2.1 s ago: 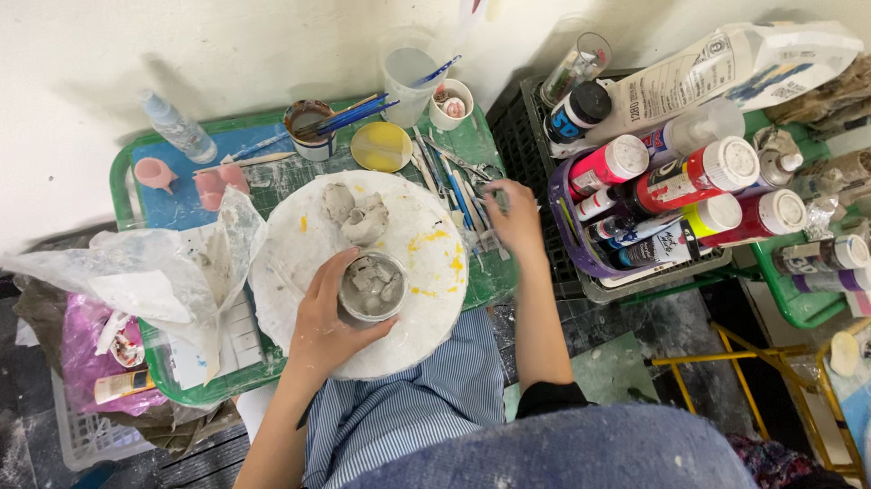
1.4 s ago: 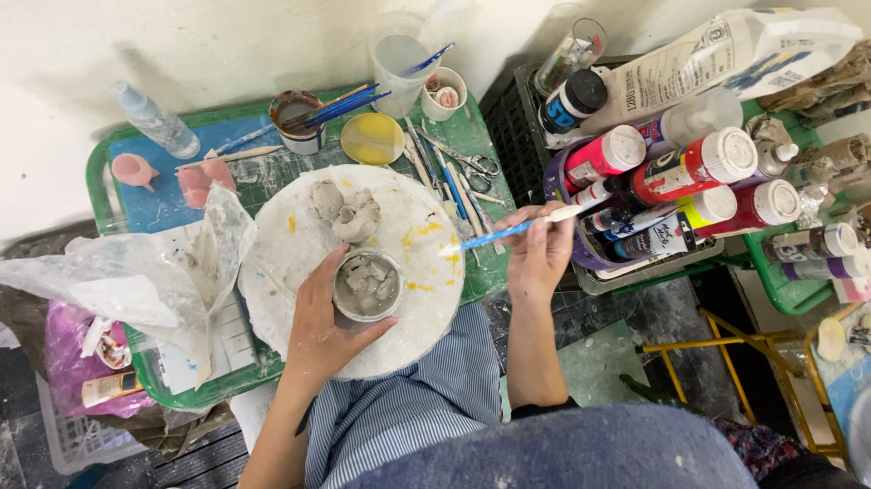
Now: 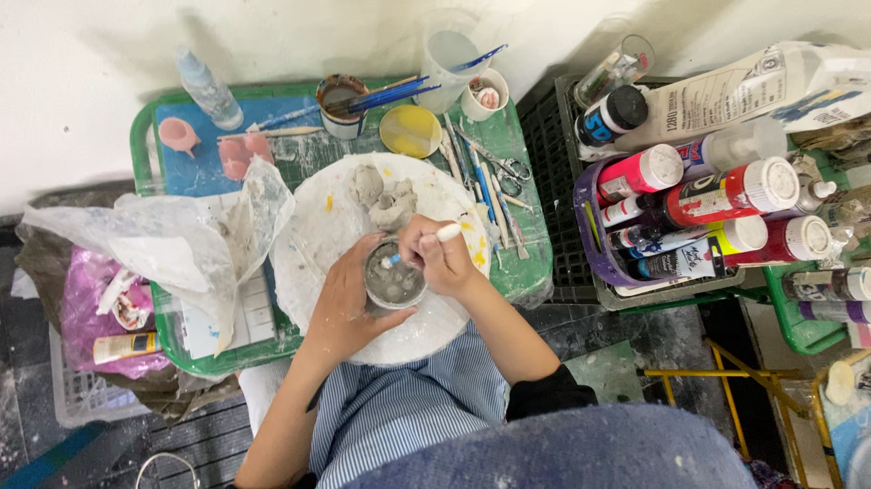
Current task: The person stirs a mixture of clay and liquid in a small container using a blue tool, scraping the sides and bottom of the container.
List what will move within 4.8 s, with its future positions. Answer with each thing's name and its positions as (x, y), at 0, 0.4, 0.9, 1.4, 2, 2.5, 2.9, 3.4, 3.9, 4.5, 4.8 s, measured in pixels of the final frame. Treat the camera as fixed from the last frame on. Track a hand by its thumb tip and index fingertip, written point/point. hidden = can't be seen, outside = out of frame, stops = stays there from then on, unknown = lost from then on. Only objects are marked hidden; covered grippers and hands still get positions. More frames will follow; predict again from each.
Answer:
blue sculpting tool with white tips: (419, 247) (408, 282) (424, 236) (462, 253) (431, 283) (458, 241) (450, 305) (464, 301) (448, 297) (430, 277) (461, 254)
right hand: (426, 238)/(413, 253) (401, 274)/(406, 288) (430, 216)/(427, 247) (481, 233)/(469, 260) (430, 279)/(431, 296) (479, 218)/(464, 248) (470, 306)/(452, 315) (500, 307)/(471, 314) (476, 295)/(455, 307) (450, 272)/(437, 290) (497, 247)/(470, 263)

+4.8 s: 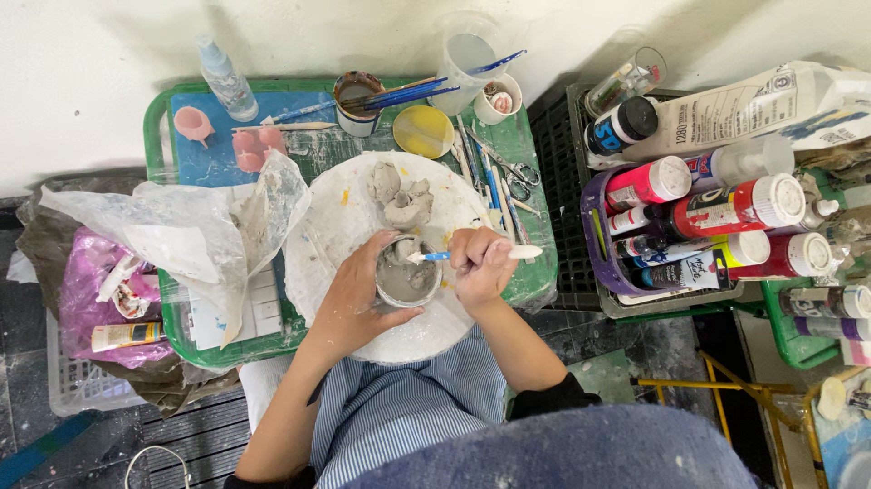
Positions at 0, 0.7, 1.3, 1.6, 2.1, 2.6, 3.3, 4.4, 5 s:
blue sculpting tool with white tips: (471, 254) (436, 250) (472, 259) (453, 249) (460, 259) (447, 256) (464, 270) (493, 255) (434, 276)
right hand: (508, 248)/(479, 264) (443, 242)/(430, 252) (494, 256)/(478, 272) (466, 240)/(452, 260) (479, 255)/(463, 274) (448, 253)/(448, 274) (471, 263)/(463, 284) (524, 242)/(500, 265) (429, 274)/(437, 295)

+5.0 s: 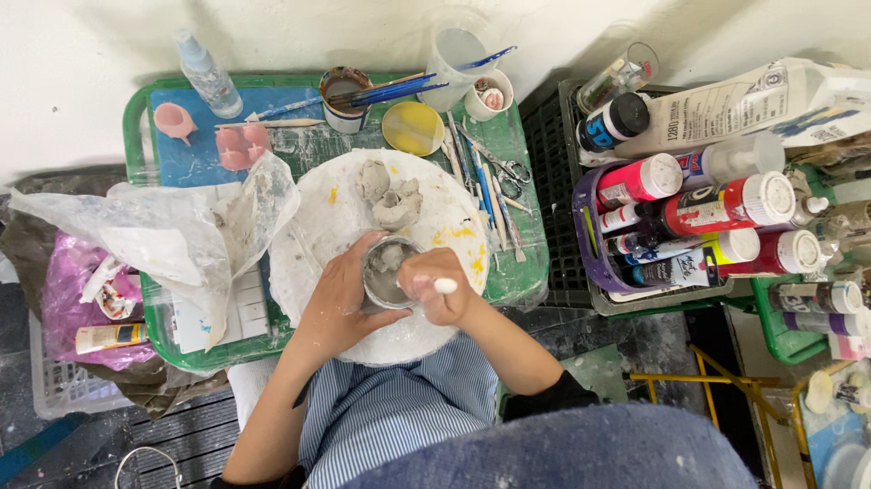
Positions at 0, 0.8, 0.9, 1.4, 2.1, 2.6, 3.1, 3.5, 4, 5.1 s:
blue sculpting tool with white tips: (423, 277) (440, 262) (432, 264) (458, 272) (454, 248) (450, 244) (433, 256) (436, 256) (423, 269) (415, 275)
right hand: (418, 275)/(427, 296) (445, 253)/(441, 276) (434, 253)/(432, 277) (476, 273)/(458, 285) (475, 245)/(457, 259) (478, 228)/(460, 256) (444, 249)/(437, 270) (445, 245)/(439, 268) (418, 256)/(422, 280) (406, 265)/(415, 286)

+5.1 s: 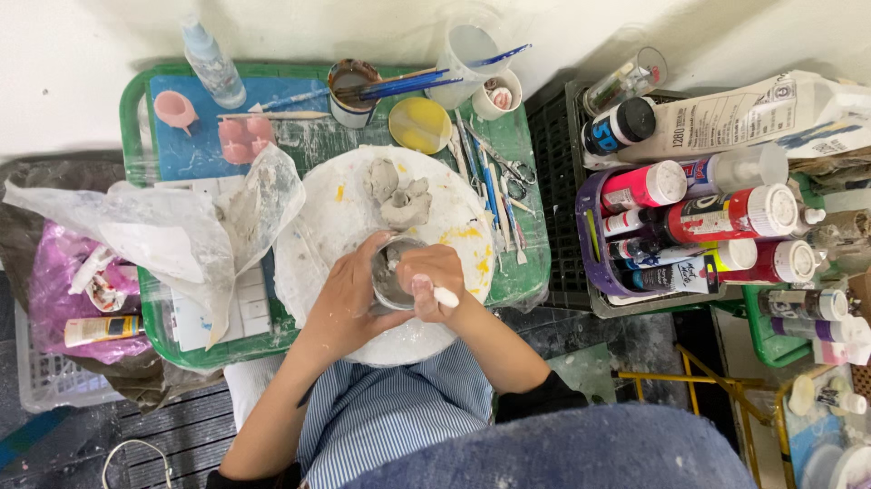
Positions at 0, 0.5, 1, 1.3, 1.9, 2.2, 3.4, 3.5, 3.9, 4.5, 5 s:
blue sculpting tool with white tips: (422, 281) (444, 285) (468, 268) (437, 257) (410, 272) (451, 253) (420, 305) (415, 300) (467, 271) (468, 288) (437, 281)
right hand: (415, 272)/(421, 291) (456, 282)/(449, 298) (486, 263)/(472, 282) (448, 238)/(443, 269) (398, 256)/(403, 274) (468, 232)/(456, 266) (408, 312)/(421, 311) (404, 302)/(418, 308) (489, 258)/(477, 287) (486, 275)/(475, 303) (439, 261)/(439, 293)

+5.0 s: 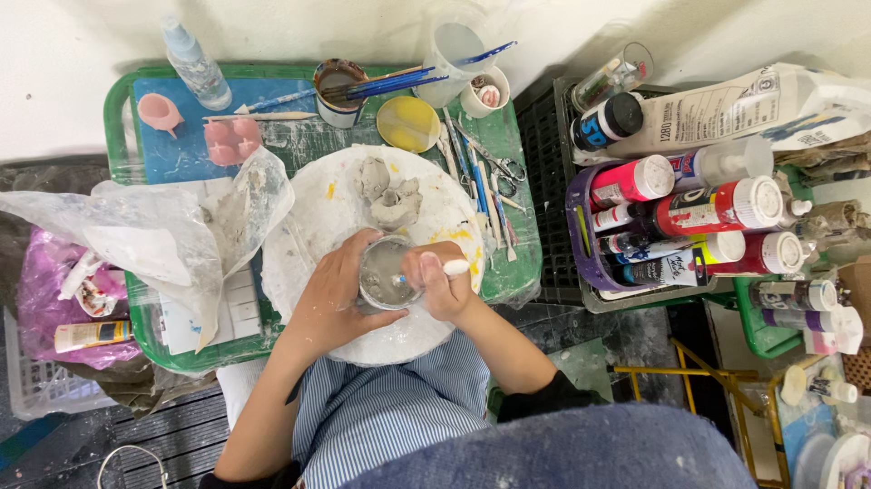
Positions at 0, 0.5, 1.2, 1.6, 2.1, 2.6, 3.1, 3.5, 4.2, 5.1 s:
blue sculpting tool with white tips: (426, 274) (407, 279) (441, 299) (425, 329) (416, 314) (454, 265) (443, 293) (441, 232) (436, 226) (415, 259)
right hand: (427, 254)/(429, 287) (399, 269)/(408, 295) (443, 293)/(442, 310) (416, 330)/(426, 332) (408, 313)/(409, 319) (467, 256)/(456, 277) (448, 293)/(444, 302) (459, 208)/(449, 238) (449, 199)/(444, 230) (414, 243)/(424, 268)

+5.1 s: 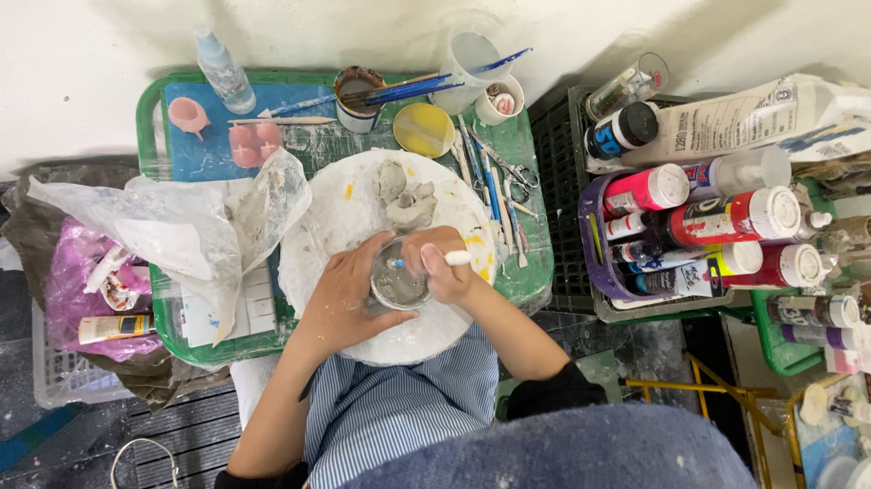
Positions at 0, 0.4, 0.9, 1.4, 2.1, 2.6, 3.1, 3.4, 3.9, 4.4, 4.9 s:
blue sculpting tool with white tips: (426, 261) (440, 291) (453, 232) (480, 250) (434, 275) (457, 268) (452, 260) (436, 257) (456, 262) (444, 265) (462, 249)
right hand: (426, 245)/(435, 270) (452, 288)/(445, 306) (503, 217)/(479, 242) (502, 223)/(478, 226) (488, 252)/(467, 296) (510, 242)/(485, 281) (498, 239)/(478, 279) (447, 236)/(440, 274) (503, 238)/(484, 275) (478, 245)/(464, 281) (519, 193)/(497, 234)

